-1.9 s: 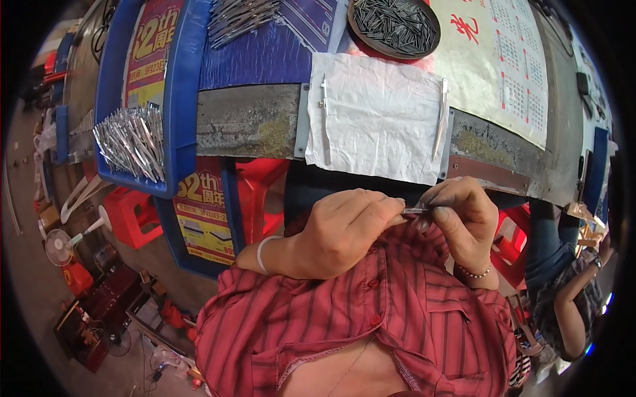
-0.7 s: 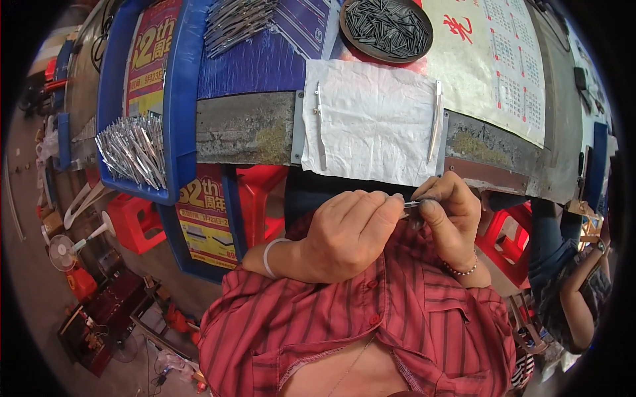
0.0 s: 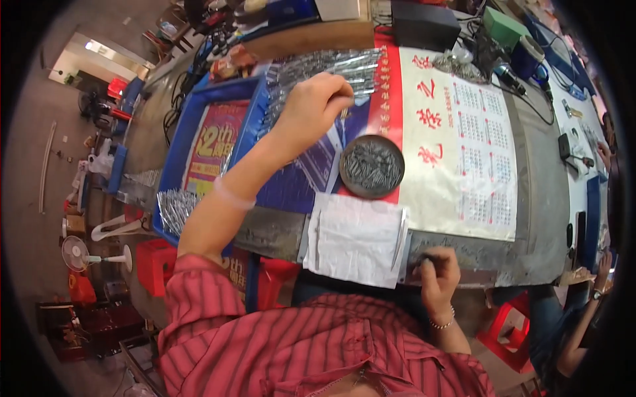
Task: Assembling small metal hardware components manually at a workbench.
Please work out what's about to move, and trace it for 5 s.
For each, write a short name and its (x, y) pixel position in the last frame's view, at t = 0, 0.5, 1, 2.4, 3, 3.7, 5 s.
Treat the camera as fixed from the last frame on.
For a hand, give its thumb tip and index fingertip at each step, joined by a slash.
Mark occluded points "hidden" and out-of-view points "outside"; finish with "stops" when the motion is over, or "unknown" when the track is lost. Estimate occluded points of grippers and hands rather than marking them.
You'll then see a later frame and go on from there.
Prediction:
silver metal compass leg: hidden hidden hidden (329, 279) (335, 273) (353, 281) (358, 301)
left hand: (351, 103)/(348, 97) (331, 72)/(328, 69) (224, 167)/(224, 170) (321, 284)/(333, 271) (328, 279)/(339, 268) (345, 286)/(353, 279) (352, 309)/(356, 299)
right hand: (424, 262)/(428, 256) (426, 262)/(426, 260) (434, 251)/(433, 251) (385, 154)/(387, 149) (371, 231)/(371, 226) (365, 269)/(369, 267) (371, 296)/(374, 293)

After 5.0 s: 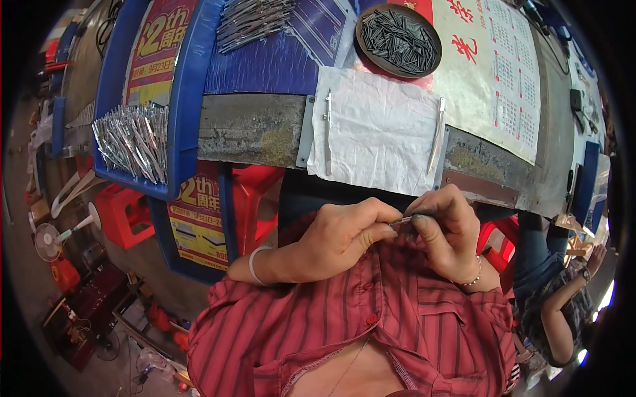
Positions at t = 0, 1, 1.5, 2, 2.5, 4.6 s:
silver metal compass leg: (399, 222) (405, 208) (406, 194) (424, 185) (425, 181) (382, 196)
left hand: (391, 233)/(394, 218) (384, 221)/(393, 199) (388, 209)/(396, 189) (405, 202)/(416, 181) (407, 194)/(419, 181) (394, 184)/(406, 172)
right hand: (418, 215)/(421, 211) (418, 202)/(420, 203) (419, 189)/(422, 192) (437, 178)/(438, 186) (438, 174)/(435, 181) (446, 155)/(448, 128)

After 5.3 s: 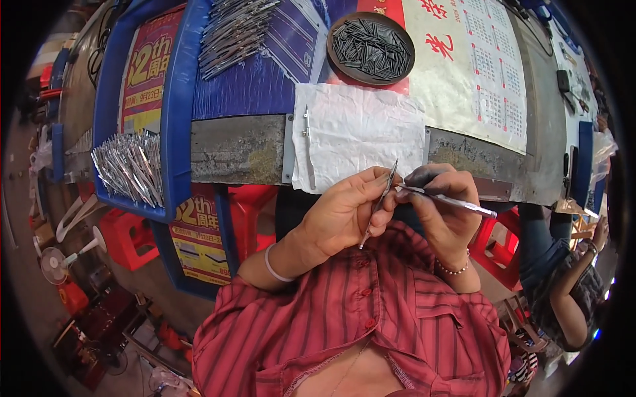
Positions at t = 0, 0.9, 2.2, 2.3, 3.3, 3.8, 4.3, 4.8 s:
slim silver hand tool: (447, 200) (436, 218) (429, 218) (429, 218) (438, 208) (430, 218) (420, 228) (415, 230)
short dark graphite lead: (396, 164) (396, 164) (390, 162) (390, 161) (389, 159) stops
right hand: (412, 197)/(429, 188) (399, 200)/(413, 194) (390, 195)/(408, 191) (391, 195)/(409, 191) (400, 198)/(417, 189) (396, 200)/(414, 192) (387, 205)/(401, 196) (383, 203)/(400, 198)

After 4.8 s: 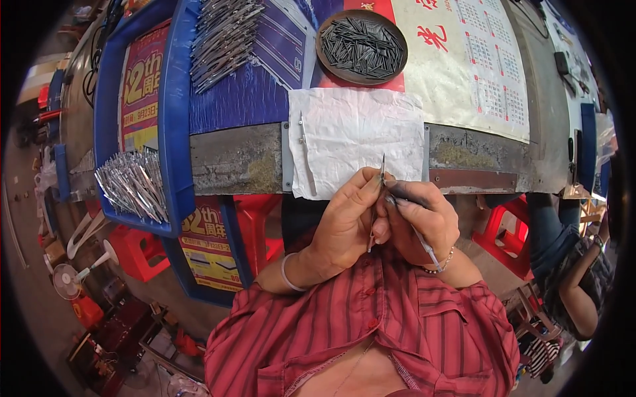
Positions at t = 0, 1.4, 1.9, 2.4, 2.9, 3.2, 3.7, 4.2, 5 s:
silver metal compass leg: (376, 206) (402, 216) (400, 214) (402, 215) (404, 207) (403, 209) (405, 202) outside hidden
slim silver hand tool: (417, 233) (410, 151) stops
left hand: (369, 178)/(385, 182) (394, 225)/(392, 212) (392, 228)/(394, 213) (397, 229)/(400, 214) (394, 223)/(396, 209) (393, 225)/(395, 212) (397, 217)/(398, 205) outside outside
right hand: (384, 206)/(400, 203) (420, 199)/(418, 198) (412, 201)/(414, 198) (411, 201)/(415, 203) (416, 191)/(415, 197) (416, 191)/(414, 199) (418, 183)/(416, 192) (453, 160)/(454, 157) (452, 160)/(450, 162)

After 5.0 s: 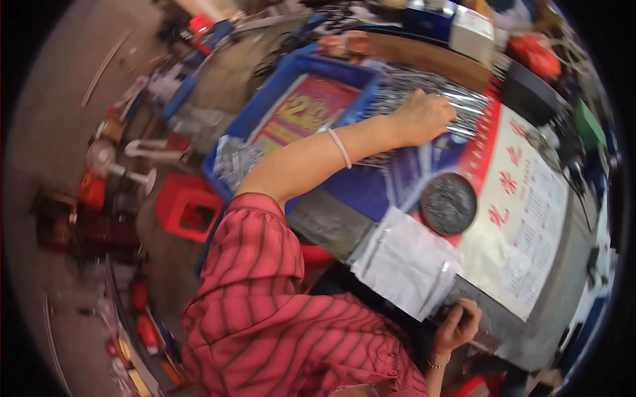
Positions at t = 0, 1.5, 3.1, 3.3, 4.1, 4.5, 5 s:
silver metal compass leg: hidden (289, 177) (399, 299) (399, 299) (391, 282) (403, 288) (401, 294)
left hand: (441, 130)/(444, 119) (291, 185)/(292, 167) (388, 297)/(399, 293) (387, 296)/(398, 292) (384, 288)/(394, 275) (398, 295)/(405, 283) (396, 298)/(402, 290)
right hand: (460, 305)/(458, 306) (469, 224)/(474, 215) (423, 312)/(424, 310) (422, 311)/(424, 310) (417, 306)/(420, 305) (418, 291)/(416, 286) (426, 291)/(432, 282)

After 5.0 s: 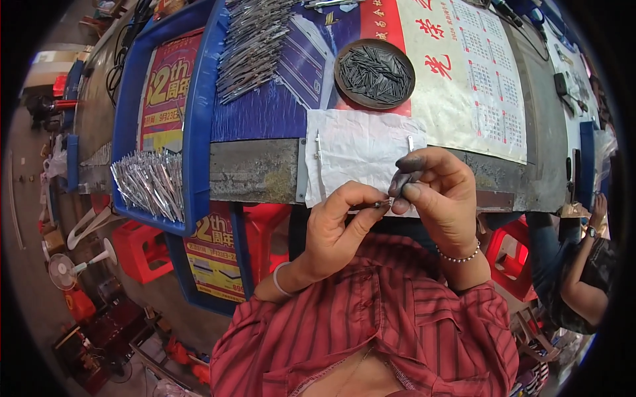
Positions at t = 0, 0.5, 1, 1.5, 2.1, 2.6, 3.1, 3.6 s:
silver metal compass leg: (381, 204) (385, 209) (388, 210) (392, 213) (390, 214) (386, 194) hidden hidden
left hand: (377, 210)/(379, 197) (380, 215)/(381, 206) (378, 214)/(379, 204) (377, 223)/(378, 213) (373, 223)/(376, 215) (369, 207)/(370, 196) outside (210, 35)/(211, 28)
right hand: (410, 186)/(411, 171) (416, 195)/(411, 192) (404, 202)/(410, 197) (415, 200)/(412, 197) (408, 199)/(408, 204) (428, 174)/(419, 172) (447, 186)/(449, 182) (453, 175)/(451, 174)

